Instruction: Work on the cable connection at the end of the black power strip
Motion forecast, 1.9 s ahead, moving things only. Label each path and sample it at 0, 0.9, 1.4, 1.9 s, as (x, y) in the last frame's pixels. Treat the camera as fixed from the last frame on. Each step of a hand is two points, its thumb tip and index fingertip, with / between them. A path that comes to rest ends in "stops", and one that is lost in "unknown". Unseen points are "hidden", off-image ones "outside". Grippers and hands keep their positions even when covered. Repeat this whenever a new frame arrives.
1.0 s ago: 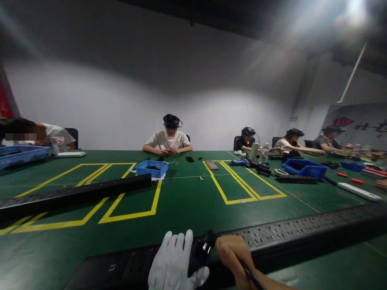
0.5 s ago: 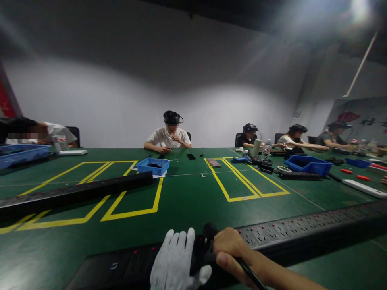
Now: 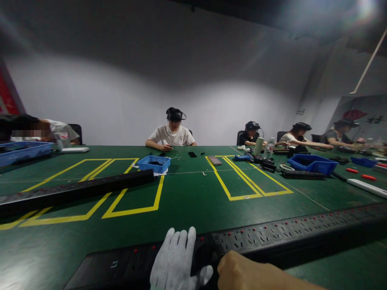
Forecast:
left hand: (208, 263)/(193, 228) (201, 260)/(194, 227) (198, 257)/(197, 228) (196, 257)/(197, 231)

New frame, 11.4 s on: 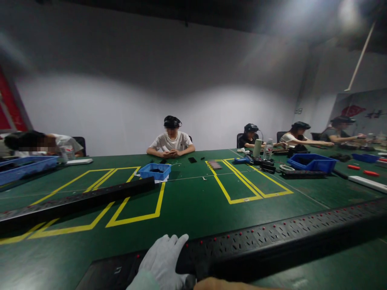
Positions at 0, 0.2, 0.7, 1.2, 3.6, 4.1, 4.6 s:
black power plug with cable: hidden (184, 260) (190, 247) (190, 232) hidden hidden (191, 248)
left hand: (182, 270)/(182, 237) (182, 271)/(182, 239) (186, 269)/(184, 240) (186, 274)/(182, 238) (177, 256)/(192, 235) (176, 259)/(191, 237) (175, 254)/(187, 235)

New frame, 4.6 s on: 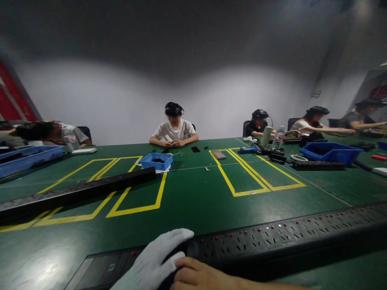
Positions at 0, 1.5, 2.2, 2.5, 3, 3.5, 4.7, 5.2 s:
left hand: (172, 254)/(185, 235) (195, 233)/(198, 211) (207, 241)/(205, 212) (216, 231)/(212, 202) (191, 240)/(197, 218) (146, 253)/(163, 227) (183, 225)/(183, 228) (200, 231)/(206, 225)
right hand: outside (200, 187)/(203, 205) (187, 194)/(195, 205) (198, 180)/(198, 189) (203, 181)/(202, 184) (205, 194)/(202, 208) (199, 226)/(192, 226) unknown

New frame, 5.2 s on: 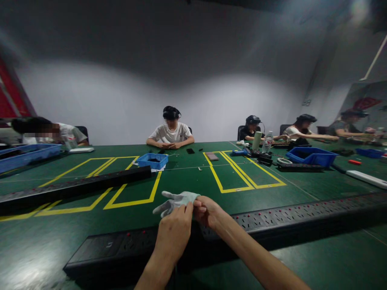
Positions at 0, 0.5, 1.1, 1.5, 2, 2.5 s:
left hand: (185, 213)/(191, 210) (196, 208)/(196, 214) (197, 214)/(198, 218) (188, 210)/(187, 213) (162, 200)/(163, 202) (192, 210)/(185, 205)

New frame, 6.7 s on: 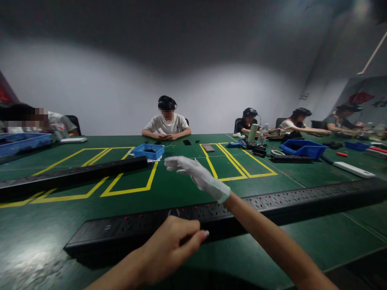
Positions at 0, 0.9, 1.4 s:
left hand: (207, 225)/(192, 241) (165, 202)/(163, 213) (161, 210)/(163, 212)
right hand: (182, 151)/(162, 154) (162, 225)/(171, 211) (165, 220)/(172, 212)

